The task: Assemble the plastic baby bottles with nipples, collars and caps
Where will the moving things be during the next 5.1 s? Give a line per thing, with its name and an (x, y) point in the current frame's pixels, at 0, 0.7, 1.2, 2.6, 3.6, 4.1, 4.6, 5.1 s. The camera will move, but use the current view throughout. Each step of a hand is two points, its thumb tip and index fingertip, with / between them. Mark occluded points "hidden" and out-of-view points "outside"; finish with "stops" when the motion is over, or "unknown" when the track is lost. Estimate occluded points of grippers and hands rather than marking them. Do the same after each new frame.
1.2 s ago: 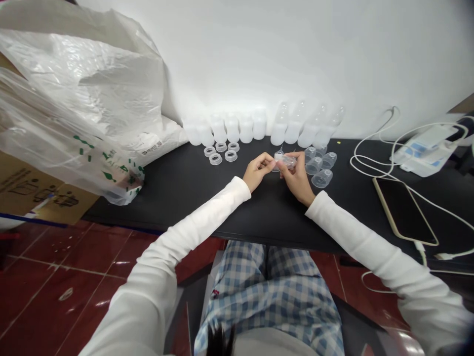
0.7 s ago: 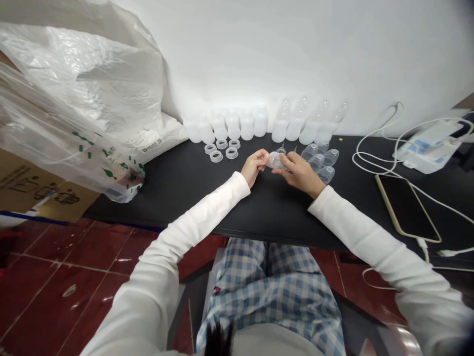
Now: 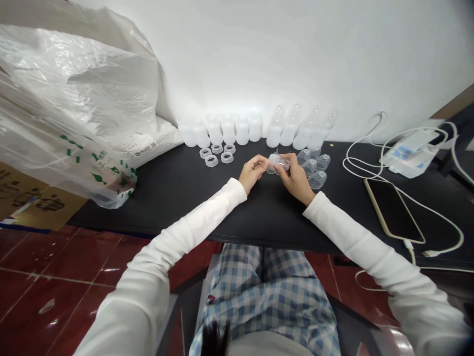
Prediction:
clear bottle cap: (284, 164) (275, 170) (283, 168) (281, 168) (340, 146) (335, 169) stops
white collar ring: (273, 161) (263, 169) (271, 165) (268, 166) (256, 161) (261, 159) (271, 161) (273, 165)
clear silicone nipple: (279, 162) (269, 169) (276, 166) (274, 167) (257, 161) (261, 159) (273, 161) (275, 166)
left hand: (273, 161)/(266, 167) (268, 162)/(258, 165) (274, 159)/(265, 165) (270, 156)/(261, 165) (256, 148)/(250, 160) (264, 151)/(259, 156) (275, 158)/(268, 163) (279, 168)/(272, 162)
right hand: (273, 166)/(276, 159) (282, 172)/(261, 173) (272, 168)/(272, 158) (273, 168)/(274, 160) (332, 142)/(332, 139) (340, 153)/(345, 155) (271, 173)/(278, 169) (276, 171)/(280, 174)

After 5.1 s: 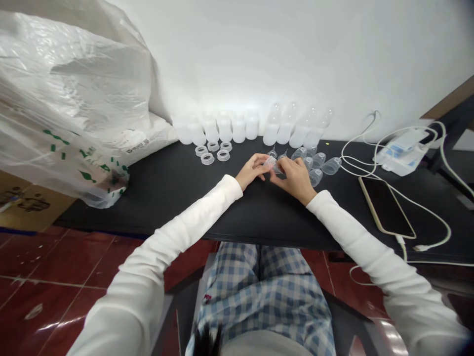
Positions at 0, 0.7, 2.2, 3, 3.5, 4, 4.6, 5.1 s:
white collar ring: (270, 163) (267, 168) (243, 159) (234, 154) (230, 153) (226, 152) stops
clear silicone nipple: (272, 164) (270, 168) (288, 170) (287, 175) stops
frosted bottle body: (270, 133) (270, 133) (270, 133) (270, 133) (270, 132) (253, 149) (254, 158) (247, 154)
clear bottle cap: (276, 110) (276, 110) (276, 110) (276, 110) (277, 108) (283, 139) (278, 155) (276, 151)
white collar ring: (273, 120) (273, 120) (273, 120) (273, 120) (274, 119) (272, 142) (269, 156) (264, 151)
clear silicone nipple: (275, 113) (275, 113) (275, 113) (275, 113) (277, 127) (280, 141) (276, 155) (273, 151)
left hand: (276, 166)/(269, 160) (275, 157)/(266, 168) (246, 162)/(241, 160) (232, 159)/(240, 155) (233, 157)/(238, 154) (256, 159)/(247, 140) (246, 142)/(247, 156) (236, 138)/(242, 160)
right hand: (273, 169)/(276, 172) (274, 169)/(273, 175) (295, 166)/(288, 166) (294, 144)/(286, 138) (266, 117)/(272, 104) (280, 129)/(279, 131) (280, 146)/(286, 158) (278, 163)/(267, 157)

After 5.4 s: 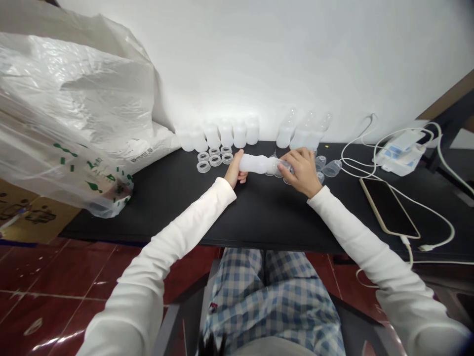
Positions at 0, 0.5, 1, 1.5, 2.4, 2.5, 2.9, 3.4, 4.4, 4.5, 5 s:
frosted bottle body: (253, 164) (252, 159) (251, 148) (260, 146) (267, 135) stops
clear bottle cap: (284, 168) (283, 160) (307, 160) (303, 163) (301, 160) (300, 161) (287, 167) (284, 168) (277, 172) (277, 172) (283, 171)
white collar ring: (272, 166) (275, 159) (297, 157) (292, 161) (289, 158) (288, 159) (276, 164) (273, 166) (267, 170) (266, 171) (270, 168)
clear silicone nipple: (280, 167) (280, 160) (302, 158) (297, 162) (294, 159) (293, 160) (282, 165) (278, 167) (273, 171) (272, 171) (276, 168)
left hand: (243, 147)/(246, 166) (239, 146)/(247, 164) (255, 157)/(243, 156) (262, 159)/(254, 152) (264, 151)/(265, 153) (266, 154)/(269, 159) (275, 161)/(271, 171) (268, 160)/(263, 171) (267, 164)/(259, 168) (266, 163)/(258, 168) (271, 155)/(268, 168)
right hand: (277, 165)/(278, 162) (285, 164)/(277, 161) (292, 162)/(301, 148) (288, 164)/(297, 153) (288, 163)/(294, 150) (287, 163)/(293, 150) (275, 171)/(279, 159) (273, 172)/(272, 161) (278, 175)/(265, 170) (283, 176)/(263, 172) (275, 176)/(271, 160)

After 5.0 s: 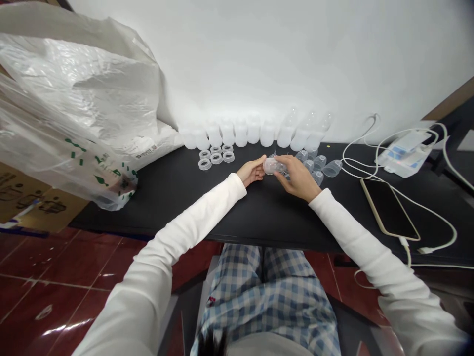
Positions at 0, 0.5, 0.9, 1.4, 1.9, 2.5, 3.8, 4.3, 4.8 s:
clear bottle cap: (281, 169) (282, 168) (280, 167) (276, 169) (285, 167) (275, 171) (327, 173) stops
white collar ring: (269, 166) (271, 164) (270, 164) (265, 167) (272, 166) (263, 170) (261, 160) (266, 163) (270, 167)
clear silicone nipple: (275, 167) (277, 166) (275, 165) (271, 168) (279, 167) (269, 170) (262, 160) (266, 163) (272, 167)
left hand: (270, 154)/(268, 166) (274, 163)/(266, 169) (269, 161)/(259, 167) (268, 160)/(258, 166) (275, 160)/(271, 169) (263, 156)/(258, 169) (263, 153)/(263, 160) (270, 156)/(266, 166) (273, 162)/(270, 170)
right hand: (274, 174)/(270, 159) (271, 171)/(274, 159) (270, 173)/(268, 159) (279, 174)/(260, 172) (278, 169)/(277, 158) (281, 174)/(265, 176) (316, 174)/(326, 167) (311, 154)/(307, 152) (273, 171)/(275, 169)

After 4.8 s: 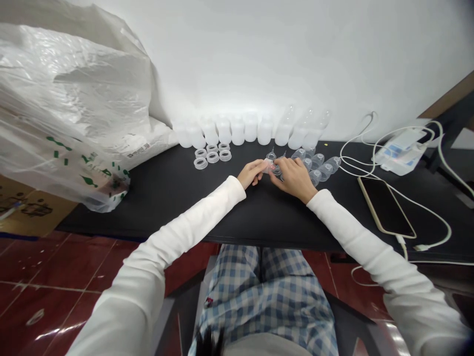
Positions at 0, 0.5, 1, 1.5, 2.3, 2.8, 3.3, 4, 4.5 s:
white collar ring: (267, 166) (270, 167) (271, 169) (271, 169) (249, 158) (245, 161) (242, 156) (234, 152) (232, 153)
clear silicone nipple: (270, 166) (272, 167) (274, 170) (274, 170) (285, 163) (282, 156) (277, 155) hidden hidden
left hand: (271, 160)/(268, 169) (277, 168)/(275, 161) (280, 169)/(275, 164) (279, 169)/(273, 165) (251, 153)/(243, 156) (248, 162)/(244, 159) (243, 161)/(242, 158) (234, 159)/(235, 153) (235, 159)/(232, 149)
right hand: (271, 170)/(273, 168) (275, 173)/(275, 170) (277, 171)/(277, 174) (277, 171)/(277, 175) (283, 165)/(283, 159) (282, 158)/(283, 151) (278, 156)/(276, 150) (276, 158)/(272, 155) (285, 112)/(290, 102)

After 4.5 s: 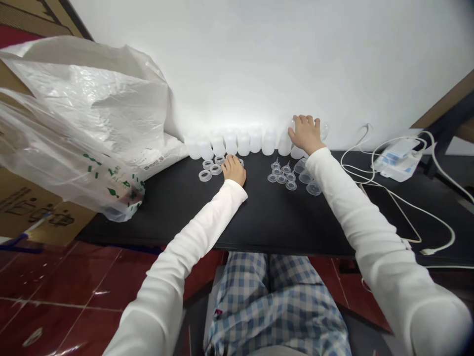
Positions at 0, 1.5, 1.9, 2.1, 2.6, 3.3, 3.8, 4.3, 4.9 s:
capped baby bottle: (287, 139) (271, 170) (271, 175) (270, 174) (268, 163) (285, 178) stops
clear silicone nipple: (276, 165) (276, 165) (276, 165) (276, 165) (276, 165) (276, 165) (264, 158) (262, 157) (267, 157)
left hand: (241, 168)/(238, 160) (252, 157)/(255, 166) unknown
right hand: (287, 125)/(291, 116) (290, 161)/(289, 171) (278, 175)/(282, 173) (272, 180)/(277, 171) (276, 171)/(280, 153) (280, 178)/(284, 164) stops

